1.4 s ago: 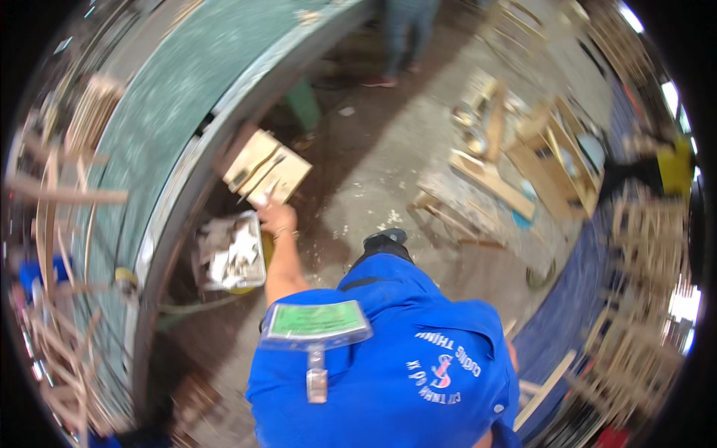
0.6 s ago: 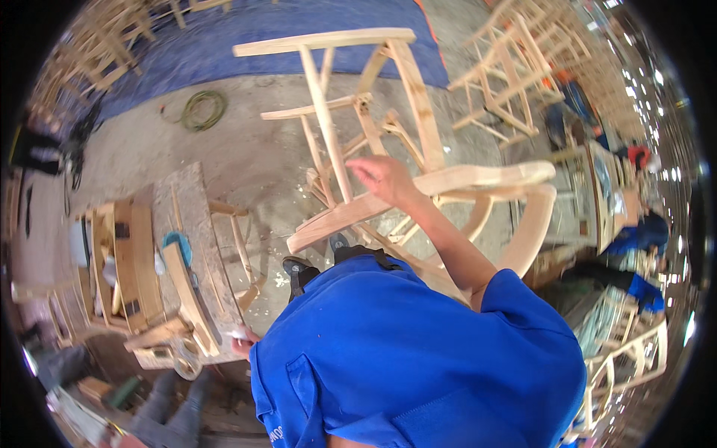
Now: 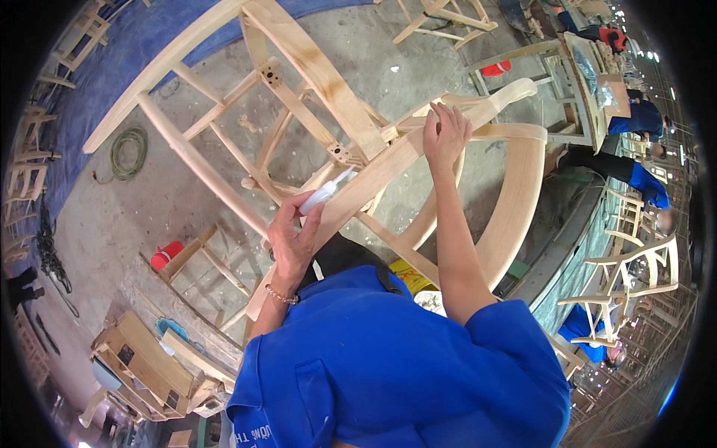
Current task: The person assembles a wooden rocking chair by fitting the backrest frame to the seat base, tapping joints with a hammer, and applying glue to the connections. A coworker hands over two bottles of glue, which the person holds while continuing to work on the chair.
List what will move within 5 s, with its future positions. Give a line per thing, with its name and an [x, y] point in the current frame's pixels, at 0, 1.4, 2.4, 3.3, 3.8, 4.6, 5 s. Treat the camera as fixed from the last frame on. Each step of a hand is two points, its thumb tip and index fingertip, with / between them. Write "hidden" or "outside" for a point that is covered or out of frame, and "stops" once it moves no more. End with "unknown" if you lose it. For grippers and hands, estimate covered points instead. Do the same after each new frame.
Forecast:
small white glue bottle: [320, 196] [354, 164] [354, 166] [342, 178] [311, 179] [219, 346] [224, 357]
left hand: [318, 208]/[309, 197] [355, 174]/[346, 167] [356, 177]/[345, 171] [342, 187]/[332, 184] [308, 189]/[307, 181] [222, 349]/[224, 345] [226, 357]/[220, 357]
right hand: [435, 114]/[436, 105] [438, 122]/[433, 115] [438, 122]/[433, 115] [438, 121]/[432, 115] [440, 117]/[434, 110] outside unknown

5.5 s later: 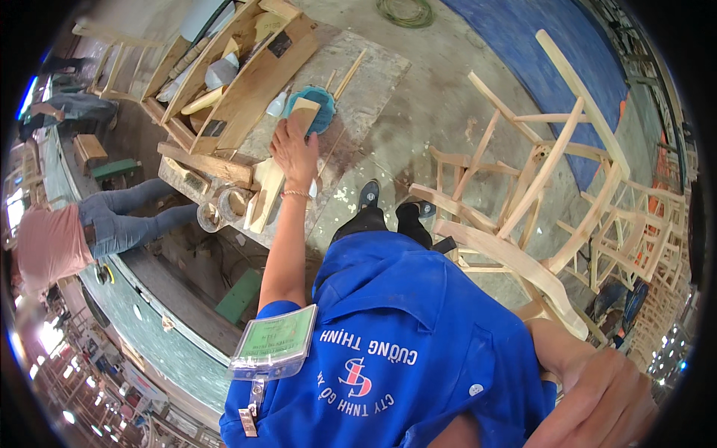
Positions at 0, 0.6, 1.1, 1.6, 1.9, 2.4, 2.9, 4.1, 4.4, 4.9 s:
round sandpaper disc, blue and grey: [314, 109] [314, 109] [337, 113] [408, 149] [427, 180] [432, 196] [420, 190] [541, 243] [548, 262] [538, 265]
curved pale wooden bar: [281, 162] [271, 139] [280, 144] [273, 168] stops
left hand: [309, 136]/[291, 115] [285, 142]/[265, 124] [296, 149]/[275, 128] [373, 132]/[389, 130] [422, 179]/[414, 177] [429, 191]/[423, 189] [424, 181]/[425, 179] [543, 254]/[541, 239] [548, 266]/[546, 256] [541, 267]/[538, 258]

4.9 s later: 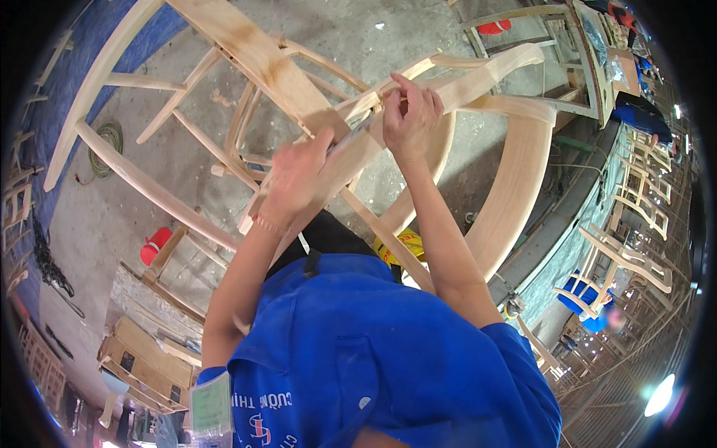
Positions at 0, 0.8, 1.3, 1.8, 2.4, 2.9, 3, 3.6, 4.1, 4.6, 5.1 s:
round sandpaper disc, blue and grey: [348, 136] [323, 158] [358, 111] [306, 148] [297, 173] [264, 140] [242, 145] [173, 337] [179, 342] stops
curved pale wooden bar: [197, 364] [197, 364] [197, 364] [197, 364] [197, 364] [197, 364] [197, 364] [197, 364] [191, 379] [191, 396] [183, 358]
left hand: [337, 151]/[324, 150] [320, 165]/[304, 160] [353, 125]/[342, 117] [303, 160]/[291, 154] [297, 174]/[289, 169] [266, 162]/[253, 152] [243, 171]/[230, 160] [180, 336]/[177, 341] [193, 368]/[188, 378] [194, 417]/[187, 401] [317, 373]/[318, 372]
right hand: [395, 93]/[393, 77] [398, 95]/[393, 81] [399, 97]/[392, 82] [401, 99]/[392, 84] [404, 100]/[391, 83] [401, 96]/[393, 81] [405, 93]/[401, 78] [402, 76]/[399, 64] [252, 148]/[229, 124] [236, 380]/[210, 368] [222, 344]/[200, 339]

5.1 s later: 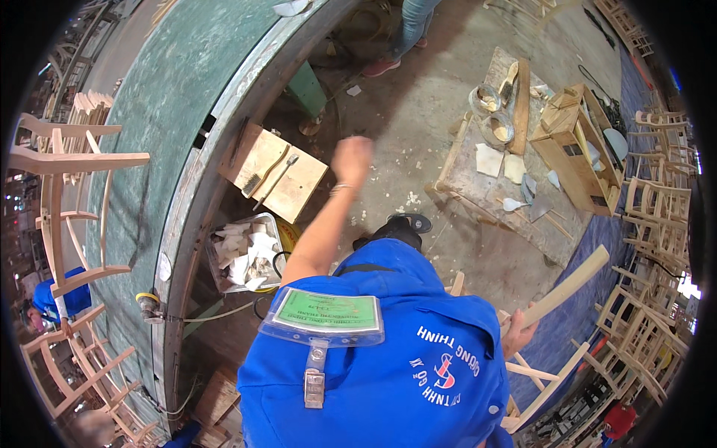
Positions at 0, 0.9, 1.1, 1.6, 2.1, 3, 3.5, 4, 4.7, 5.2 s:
curved pale wooden bar: [552, 298] [549, 263] [564, 265] [538, 359] outside outside outside outside [477, 444] outside
metal chisel with pale wrapped grip: [266, 170] [458, 230] [530, 258] [556, 359] [500, 401] [480, 421] [476, 420] [476, 418] [476, 418] [471, 422]
left hand: [363, 147]/[358, 142] [462, 226]/[463, 228] [511, 253]/[510, 255] [541, 342]/[534, 345] [509, 385]/[498, 383] [464, 410]/[466, 405] [456, 411]/[459, 408] stops
right hand: [518, 309]/[531, 301] [505, 315]/[523, 308] [518, 312]/[533, 303] [527, 356]/[526, 348] outside outside outside outside outside/[484, 447] outside

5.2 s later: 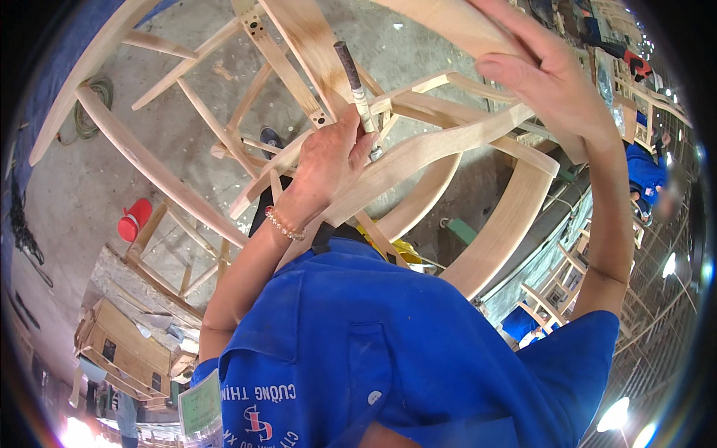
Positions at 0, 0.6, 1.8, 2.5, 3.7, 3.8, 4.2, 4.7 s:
curved pale wooden bar: [476, 31] [482, 35] [494, 40] [429, 59] [420, 47] [477, 51] [553, 47] [484, 63]
metal chisel with pale wrapped grip: [360, 100] [346, 118] [345, 102] [326, 131] [313, 123] [296, 124] [361, 104] [304, 107]
left hand: [373, 138]/[357, 126] [366, 144]/[357, 131] [362, 137]/[354, 129] [354, 153]/[360, 158] [345, 150]/[349, 149] [335, 145]/[342, 145] [374, 140]/[371, 132] [346, 132]/[350, 132]
right hand: [480, 67]/outside [488, 70]/outside [506, 79]/outside [490, 126]/[460, 48] [479, 119]/[456, 32] [482, 106]/[470, 13] [529, 99]/[530, 14] [494, 118]/[496, 40]

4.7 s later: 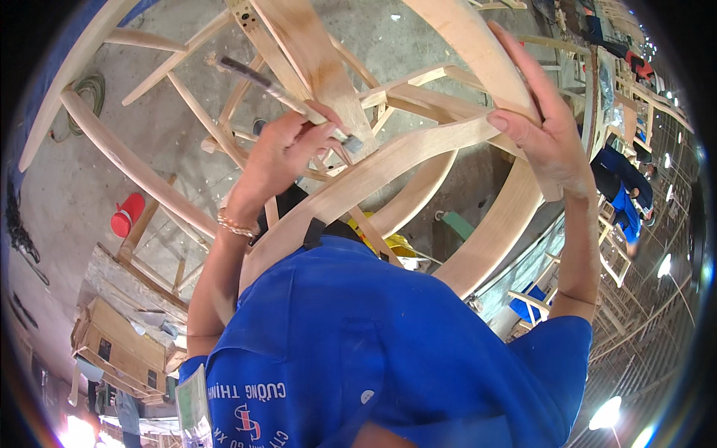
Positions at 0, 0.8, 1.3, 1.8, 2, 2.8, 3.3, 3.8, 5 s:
curved pale wooden bar: [484, 58] [463, 56] [486, 66] [428, 76] [457, 61] [475, 64] [532, 70] [582, 70] [618, 51]
metal chisel with pale wrapped grip: [292, 103] [332, 112] [352, 93] [350, 105] [319, 119] [334, 101] [284, 127] [319, 118] [366, 104]
left hand: [336, 129]/[341, 128] [356, 138]/[363, 140] [367, 129]/[365, 128] [362, 139]/[363, 134] [342, 148]/[349, 147] [354, 140]/[359, 140] [317, 139]/[328, 139] [337, 150]/[342, 144] [367, 143]/[353, 137]
right hand: [493, 118]/[497, 34] [495, 139]/[494, 52] [499, 146]/[512, 53] [491, 159]/[481, 73] [491, 149]/[487, 55] [498, 150]/[491, 55] [519, 140]/[536, 58] [550, 134]/[572, 53] [557, 119]/[574, 53]

